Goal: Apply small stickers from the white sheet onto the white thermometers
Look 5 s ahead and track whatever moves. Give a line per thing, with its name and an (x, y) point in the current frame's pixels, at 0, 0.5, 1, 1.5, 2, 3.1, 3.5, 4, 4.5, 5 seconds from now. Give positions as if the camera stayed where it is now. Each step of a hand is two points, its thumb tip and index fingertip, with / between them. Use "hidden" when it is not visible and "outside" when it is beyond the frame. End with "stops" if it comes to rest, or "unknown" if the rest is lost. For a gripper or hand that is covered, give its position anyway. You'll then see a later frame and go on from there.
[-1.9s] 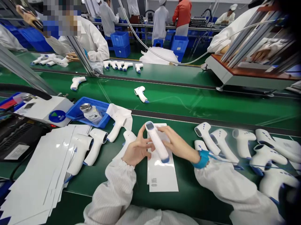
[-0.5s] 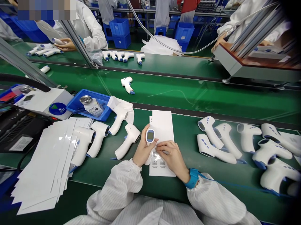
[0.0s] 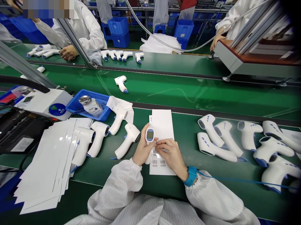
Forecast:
white infrared thermometer: (150, 140) (150, 139) (158, 140) (162, 143) (163, 143) (162, 142) (162, 143) (161, 143) (159, 132) (158, 141)
left hand: (157, 139)/(149, 124) (157, 139)/(149, 124) (164, 141)/(155, 125) (167, 146)/(159, 129) (167, 146)/(159, 129) (162, 143)/(158, 129) (163, 143)/(157, 130) (160, 134)/(161, 130) (160, 136)/(157, 127) (160, 136)/(157, 127)
right hand: (157, 147)/(156, 150) (157, 149)/(156, 151) (165, 152)/(166, 156) (165, 135)/(165, 137) (165, 134)/(165, 136) (165, 135)/(164, 135) (165, 135)/(164, 135) (163, 134)/(163, 135) (166, 136)/(169, 140) (165, 134)/(168, 129)

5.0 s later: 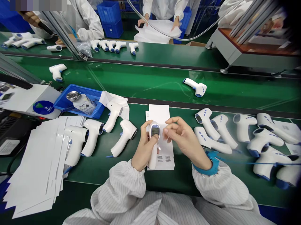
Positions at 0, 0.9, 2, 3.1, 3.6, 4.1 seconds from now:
white infrared thermometer: (154, 139) (147, 94) (67, 71) stops
white infrared thermometer: (196, 87) (196, 87) (122, 136) hidden hidden (71, 178)
white infrared thermometer: hidden hidden (219, 82) hidden (176, 81) (178, 128)
blank white backing sheet: (160, 117) (160, 117) (162, 128) hidden hidden hidden
left hand: (157, 133)/(153, 123) (147, 119)/(137, 109) (136, 125)/(121, 113) unknown
right hand: (162, 130)/(165, 125) (147, 107)/(149, 102) (165, 119)/(168, 121) unknown

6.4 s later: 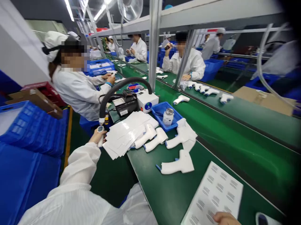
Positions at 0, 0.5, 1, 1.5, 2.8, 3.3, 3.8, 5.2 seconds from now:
white infrared thermometer: hidden (102, 138) (135, 152) (274, 212) (277, 213) (279, 213) (280, 214) (263, 210)

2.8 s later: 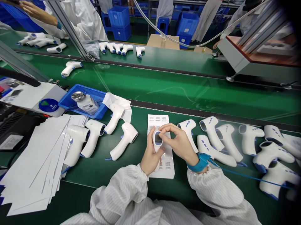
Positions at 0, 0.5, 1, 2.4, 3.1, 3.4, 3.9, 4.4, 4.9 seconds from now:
white infrared thermometer: (158, 142) (159, 141) (159, 141) (156, 144) (157, 147) (159, 145) (157, 147) (154, 118) (159, 79)
white infrared thermometer: (125, 140) (125, 140) (125, 140) (125, 140) (125, 140) (125, 140) (125, 140) (125, 140) (132, 133)
left hand: (164, 146)/(155, 127) (164, 146)/(155, 127) (163, 144)/(154, 127) (157, 142)/(150, 129) (163, 155)/(153, 128) (163, 155)/(153, 127) (162, 155)/(152, 128) (150, 139)/(144, 117) (133, 139)/(131, 122)
right hand: (161, 134)/(162, 135) (161, 133)/(161, 135) (161, 134)/(161, 135) (156, 131)/(156, 132) (158, 140)/(155, 132) (161, 133)/(155, 131) (155, 144)/(156, 132) (156, 126)/(157, 120) (161, 133)/(158, 131)

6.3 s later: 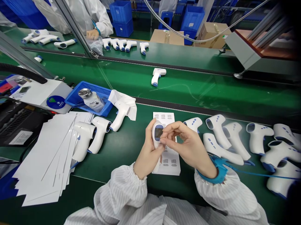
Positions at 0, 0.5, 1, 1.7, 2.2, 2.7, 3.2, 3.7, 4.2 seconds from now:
left hand: (167, 140)/(154, 119) (168, 141)/(155, 120) (169, 143)/(156, 120) (168, 142)/(155, 121) (169, 142)/(156, 120) (169, 144)/(157, 121) (160, 138)/(155, 122) (161, 141)/(157, 122) (163, 143)/(158, 123)
right hand: (161, 139)/(164, 134) (163, 133)/(167, 130) (164, 133)/(167, 130) (162, 135)/(166, 131) (164, 133)/(167, 130) (164, 134)/(168, 130) (164, 134)/(167, 130) (165, 132)/(168, 124) (162, 131)/(164, 125)

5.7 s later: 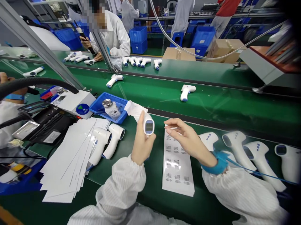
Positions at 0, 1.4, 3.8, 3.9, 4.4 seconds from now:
white infrared thermometer: (148, 126) (173, 145) hidden (175, 148) (174, 149)
left hand: (153, 132)/(142, 112) (180, 150)/(168, 125) unknown
right hand: (167, 129)/(165, 124) (176, 142)/(180, 137) (181, 134)/(181, 130) (179, 135)/(181, 134) (178, 143)/(186, 135)

